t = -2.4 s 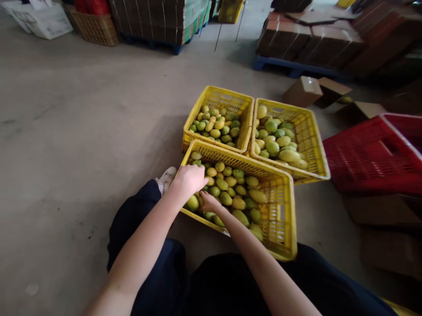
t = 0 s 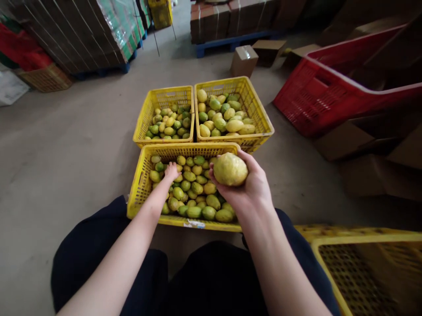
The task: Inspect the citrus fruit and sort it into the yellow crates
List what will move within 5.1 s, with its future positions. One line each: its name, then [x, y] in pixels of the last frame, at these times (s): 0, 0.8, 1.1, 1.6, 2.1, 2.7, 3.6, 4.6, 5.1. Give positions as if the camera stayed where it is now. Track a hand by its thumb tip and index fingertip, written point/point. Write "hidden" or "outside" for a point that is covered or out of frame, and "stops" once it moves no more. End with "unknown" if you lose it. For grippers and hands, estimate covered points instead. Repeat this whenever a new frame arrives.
mottled yellow-green citrus fruit: [230, 169] [220, 163] [208, 168] [186, 180] [186, 175] [186, 170] [197, 179] stops
smooth yellow lemon: hidden [167, 172] [149, 160] [165, 176] [165, 169] [168, 166] [156, 175] [157, 180] [159, 175]
left hand: [180, 174]/[176, 166] [169, 172]/[167, 174] [138, 151]/[158, 149] [155, 155]/[169, 158] [156, 160]/[167, 154] [159, 160]/[169, 155] [150, 163]/[152, 158] [153, 164]/[154, 163] [153, 165]/[158, 157]
right hand: [236, 148]/[235, 152] [228, 153]/[224, 151] [216, 147]/[207, 148] [195, 164]/[187, 163] [198, 165]/[189, 160] [194, 160]/[193, 158] [201, 162]/[193, 160] [198, 164]/[192, 162] [201, 163]/[193, 159]

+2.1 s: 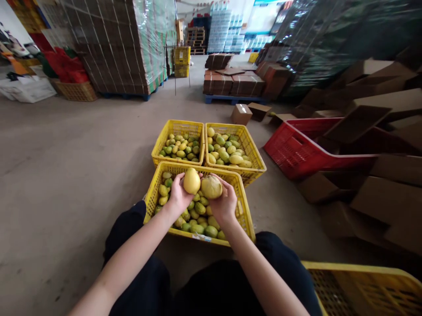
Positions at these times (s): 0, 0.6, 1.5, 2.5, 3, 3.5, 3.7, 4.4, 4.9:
mottled yellow-green citrus fruit: [211, 187] [208, 184] [218, 191] [217, 192] [216, 191] [210, 184] [210, 182] [198, 183] [190, 188]
smooth yellow lemon: [191, 181] [191, 180] [186, 183] [188, 187] [187, 185] [186, 182] [188, 183] [190, 197] [208, 185]
left hand: [185, 173]/[195, 170] [184, 173]/[192, 171] [182, 174]/[186, 170] [186, 174]/[189, 174] [184, 175]/[188, 170] [179, 173]/[187, 169] [185, 173]/[190, 168] [187, 177]/[190, 180] [186, 175]/[193, 176]
right hand: [222, 181]/[215, 176] [216, 177]/[214, 176] [223, 179]/[217, 177] [221, 180]/[216, 178] [221, 181]/[215, 176] [218, 181]/[215, 178] [209, 182]/[214, 173] [183, 209]/[188, 186] [201, 189]/[206, 180]

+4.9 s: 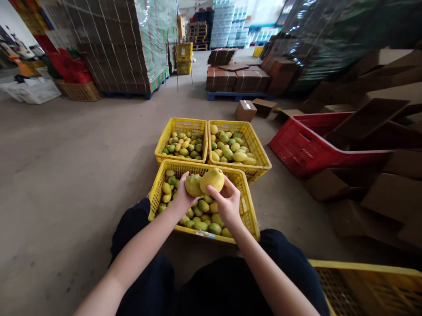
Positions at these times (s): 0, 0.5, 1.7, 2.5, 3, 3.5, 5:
mottled yellow-green citrus fruit: [194, 185] [188, 174] [189, 192] [187, 172] [159, 169] [157, 170] hidden
smooth yellow lemon: [212, 182] [219, 179] [222, 198] [206, 194] [196, 149] hidden hidden
left hand: [190, 173]/[196, 174] [181, 165]/[190, 163] [190, 171]/[188, 178] [181, 168]/[190, 163] [154, 165]/[163, 160] [150, 166]/[161, 161] [175, 200]/[173, 197]
right hand: [205, 186]/[210, 177] [221, 174]/[218, 171] [222, 183]/[219, 185] [205, 185]/[204, 184] [202, 143]/[199, 147] [186, 183]/[191, 183] [205, 224]/[205, 219]

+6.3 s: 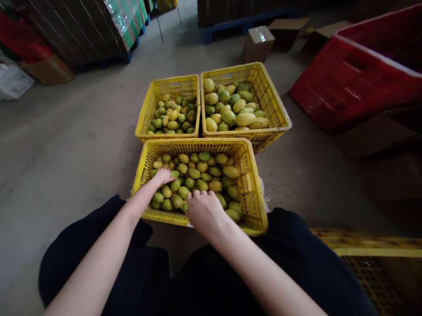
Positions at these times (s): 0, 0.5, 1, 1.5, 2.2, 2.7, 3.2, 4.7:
large bumpy green citrus fruit: hidden [184, 181] [221, 158] [230, 160] [191, 187] [197, 188] [206, 188] [200, 183]
pale green citrus fruit: hidden hidden hidden hidden [159, 173] [168, 184] [178, 195] [172, 185]
left hand: [180, 177]/[173, 175] [174, 167]/[185, 180] [176, 182]/[174, 178] [184, 174]/[178, 173] [157, 175]/[161, 163] [170, 193]/[165, 171] [191, 211]/[184, 181] [165, 191]/[178, 178]
right hand: [192, 206]/[191, 200] [172, 200]/[186, 166] [209, 162]/[216, 141] [220, 177]/[228, 132] [193, 162]/[185, 166] [205, 163]/[196, 163] [215, 165]/[204, 163] [207, 160]/[199, 162]

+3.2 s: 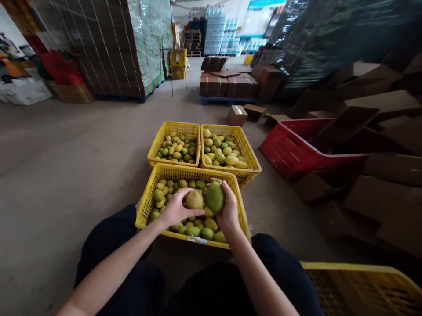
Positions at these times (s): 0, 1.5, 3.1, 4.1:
large bumpy green citrus fruit: [215, 197] [211, 193] [202, 195] hidden
pale green citrus fruit: [194, 201] [194, 191] [186, 187] [189, 188]
left hand: [204, 212]/[197, 193] [195, 192]/[195, 189] [181, 176]/[191, 187] [184, 183]/[191, 176]
right hand: [222, 181]/[214, 181] [218, 178]/[210, 180] [204, 186]/[203, 184] unknown

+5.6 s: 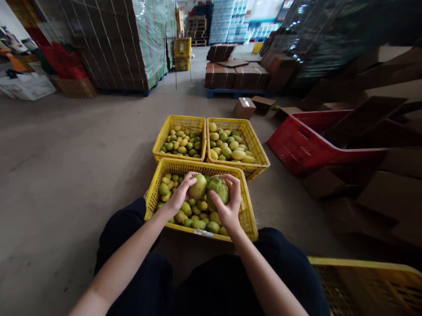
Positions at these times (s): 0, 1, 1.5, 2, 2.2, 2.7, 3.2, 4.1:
large bumpy green citrus fruit: [218, 192] [217, 189] [202, 184] [188, 184] [184, 180] [185, 186] [186, 186] [187, 181]
pale green citrus fruit: [196, 186] [188, 184] [193, 197] [208, 186] [220, 177] [203, 190] [204, 188] [209, 185]
left hand: [197, 179]/[202, 177] [186, 171]/[194, 176] [190, 183]/[194, 177] [184, 178]/[188, 174] [179, 171]/[185, 166] [181, 171]/[188, 175] [184, 170]/[190, 175] [183, 171]/[189, 167]
right hand: [210, 191]/[220, 179] [214, 181]/[216, 172] [189, 193]/[193, 177] [200, 189]/[202, 179] [211, 178]/[215, 177] [193, 193]/[201, 180] [193, 193]/[202, 180] [213, 174]/[204, 182]

